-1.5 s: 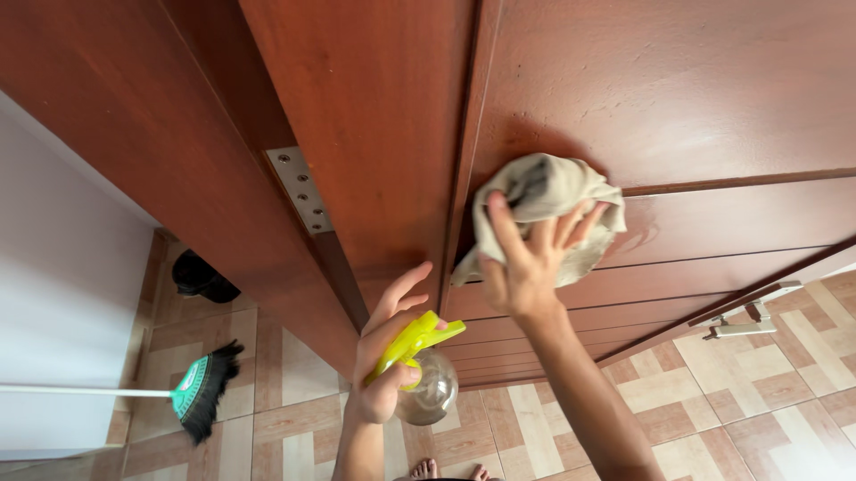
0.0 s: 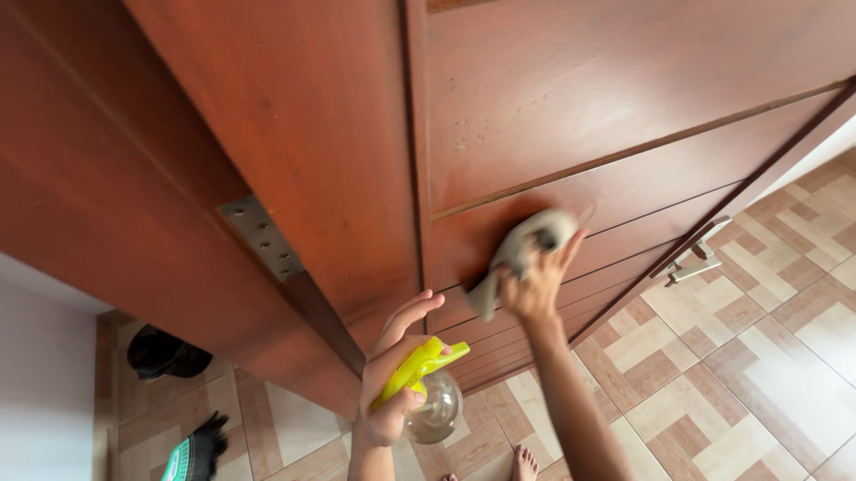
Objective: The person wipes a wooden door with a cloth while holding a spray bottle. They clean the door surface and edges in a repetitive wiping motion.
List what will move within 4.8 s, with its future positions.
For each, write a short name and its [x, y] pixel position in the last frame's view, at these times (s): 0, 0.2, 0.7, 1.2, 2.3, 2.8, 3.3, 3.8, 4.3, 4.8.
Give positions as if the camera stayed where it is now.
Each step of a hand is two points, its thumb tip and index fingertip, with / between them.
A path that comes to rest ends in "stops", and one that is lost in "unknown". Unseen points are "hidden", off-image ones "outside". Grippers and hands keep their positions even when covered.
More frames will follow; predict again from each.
beige cloth: [530, 250] [581, 208] [553, 276] [521, 273] [665, 193] [603, 254] [606, 211] [482, 236] [420, 277] [426, 332]
clear spray bottle with yellow trigger: [427, 390] [428, 395] [451, 386] [465, 376] [513, 368] [518, 363] [501, 383] [451, 418] [386, 433] [393, 424]
left hand: [415, 397]/[443, 351] [414, 405]/[445, 360] [441, 394]/[471, 349] [452, 386]/[480, 340] [505, 377]/[525, 328] [514, 371]/[531, 328] [492, 398]/[507, 344] [441, 441]/[448, 379] [379, 437]/[364, 386] [381, 408]/[384, 360]
right hand: [503, 261]/[522, 231] [553, 224]/[597, 193] [522, 278]/[566, 254] [488, 301]/[500, 268] [628, 232]/[684, 185] [560, 263]/[564, 250] [563, 254]/[597, 196] [450, 289]/[463, 231] [399, 326]/[401, 277] [398, 378]/[399, 339]

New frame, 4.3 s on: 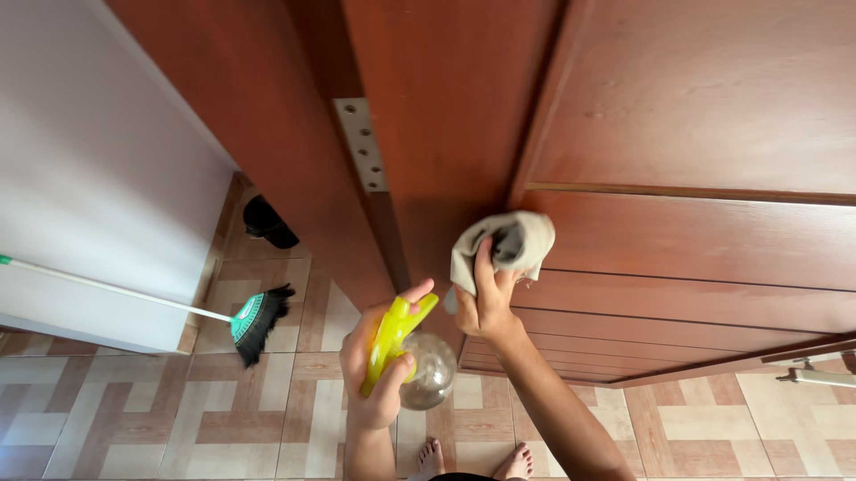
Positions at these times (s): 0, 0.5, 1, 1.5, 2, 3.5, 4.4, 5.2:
beige cloth: [502, 246] [479, 304] [499, 195] [484, 284] [471, 320] [527, 305] [598, 302] [643, 317]
clear spray bottle with yellow trigger: [413, 358] [420, 356] [385, 374] [379, 376] [377, 379] [385, 377] [423, 380] [427, 390]
left hand: [406, 358]/[413, 310] [417, 337]/[437, 300] [379, 380]/[394, 319] [372, 384]/[385, 327] [367, 390]/[383, 337] [375, 384]/[394, 341] [414, 389]/[440, 342] [418, 397]/[449, 354]
right hand: [461, 281]/[485, 237] [434, 330]/[451, 297] [418, 219]/[471, 168] [430, 285]/[464, 266] [441, 338]/[462, 312] [480, 303]/[547, 307] [576, 312]/[631, 301] [628, 320]/[668, 309]

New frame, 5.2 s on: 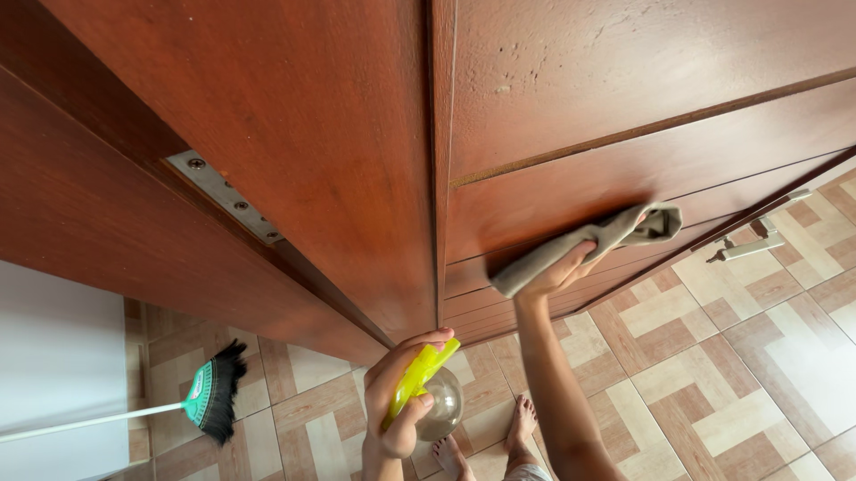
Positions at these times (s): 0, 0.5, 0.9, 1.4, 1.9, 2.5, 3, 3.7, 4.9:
beige cloth: [595, 240] [486, 290] [616, 240] [544, 278] [494, 282] [617, 244] [574, 274] [532, 282] [651, 199]
clear spray bottle with yellow trigger: [428, 393] [425, 383] [445, 383] [465, 378] [483, 376] [500, 368] [502, 358] [511, 352] [539, 335]
left hand: [422, 403]/[437, 349] [417, 396]/[429, 340] [437, 396]/[454, 343] [457, 389]/[473, 342] [472, 389]/[489, 342] [488, 377]/[510, 334] [487, 370]/[508, 322] [502, 363]/[522, 319] [537, 337]/[560, 302]
right hand: [584, 249]/[613, 225] [455, 301]/[486, 275] [609, 247]/[629, 230] [532, 275]/[570, 263] [467, 287]/[496, 267] [594, 253]/[640, 233] [553, 275]/[592, 257] [504, 295]/[518, 286] [581, 229]/[595, 225]

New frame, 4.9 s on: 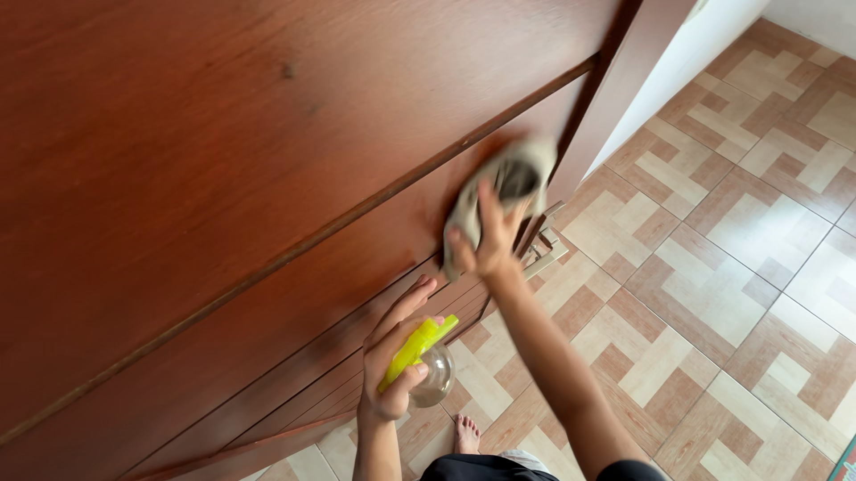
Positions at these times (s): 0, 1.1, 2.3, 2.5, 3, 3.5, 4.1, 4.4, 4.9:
beige cloth: [500, 191] [489, 263] [398, 195] [348, 198] [245, 230] [286, 223] [458, 116] [539, 66] [547, 79]
clear spray bottle with yellow trigger: [421, 365] [424, 368] [323, 447] [295, 452] [273, 460] [316, 429] [386, 380] [425, 349] [480, 298]
left hand: [418, 369]/[438, 322] [417, 368]/[445, 320] [313, 460]/[332, 391] [283, 470]/[293, 400] [257, 478]/[244, 408] [310, 444]/[315, 366] [384, 393]/[394, 324] [421, 360]/[429, 295] [474, 307]/[484, 250]
right hand: [452, 235]/[454, 233] [458, 290]/[476, 266] [350, 250]/[385, 168] [296, 258]/[321, 175] [193, 311]/[157, 269] [261, 290]/[209, 264] [426, 184]/[417, 115] [482, 136]/[516, 53] [491, 144]/[531, 74]

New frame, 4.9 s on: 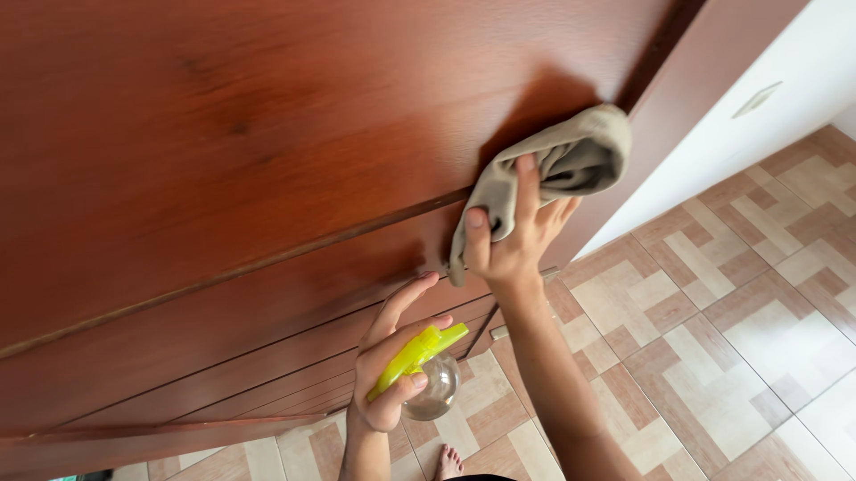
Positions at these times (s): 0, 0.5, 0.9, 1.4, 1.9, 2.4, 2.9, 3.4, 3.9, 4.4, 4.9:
beige cloth: [546, 167] [505, 238] [492, 267] [502, 250] [559, 164] [526, 263] [592, 187] [595, 180] [549, 224] [590, 144] [518, 251]
clear spray bottle with yellow trigger: [424, 371] [423, 359] [411, 350] [380, 357] [389, 362] [460, 336] [506, 315] [506, 316] [502, 314] [489, 326] [500, 331]
left hand: [415, 381]/[444, 319] [413, 369]/[440, 310] [400, 357]/[435, 305] [370, 363]/[418, 324] [378, 370]/[425, 327] [454, 344]/[487, 302] [496, 323]/[516, 276] [495, 320]/[513, 272] [488, 318]/[512, 270] [475, 330]/[492, 281] [492, 335]/[505, 282]
right hand: [476, 215]/[530, 158] [460, 256]/[492, 227] [452, 301]/[476, 276] [461, 277]/[497, 246] [486, 227]/[526, 164] [487, 283]/[499, 265] [536, 224]/[566, 182] [540, 215]/[580, 171] [505, 252]/[524, 215] [528, 172]/[539, 128] [494, 281]/[486, 264]

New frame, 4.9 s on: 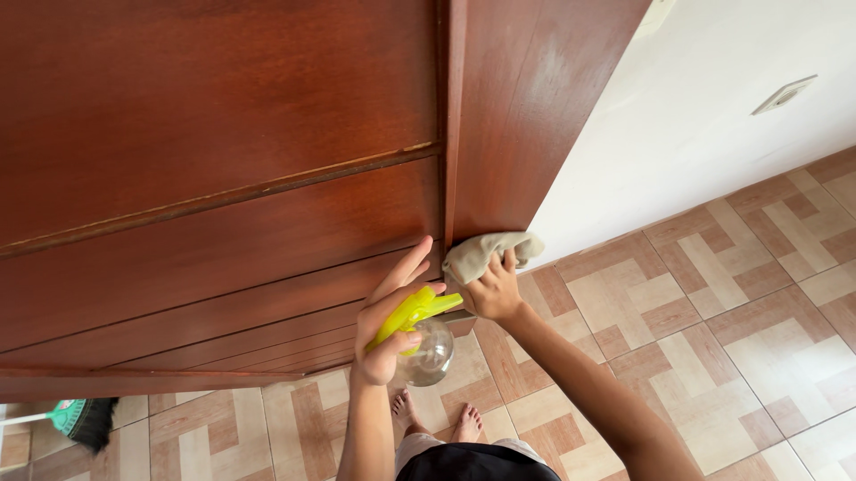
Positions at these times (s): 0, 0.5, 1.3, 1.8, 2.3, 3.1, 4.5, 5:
beige cloth: [490, 254] [482, 273] [489, 299] [484, 316] [518, 315] [463, 293] [404, 352] [441, 350]
clear spray bottle with yellow trigger: [421, 337] [431, 336] [434, 345] [434, 352] [408, 362] [276, 380] [249, 383] [269, 379]
left hand: [410, 340]/[440, 286] [424, 335]/[445, 284] [426, 344]/[446, 294] [427, 350]/[451, 300] [400, 362]/[426, 312] [267, 385]/[326, 345] [241, 386]/[296, 354] [255, 384]/[309, 348]
right hand: [461, 281]/[453, 262] [487, 301]/[490, 297] [478, 330]/[484, 299] [489, 334]/[486, 306] [519, 352]/[533, 312] [427, 296]/[480, 294] [411, 360]/[420, 346] [414, 371]/[451, 347]

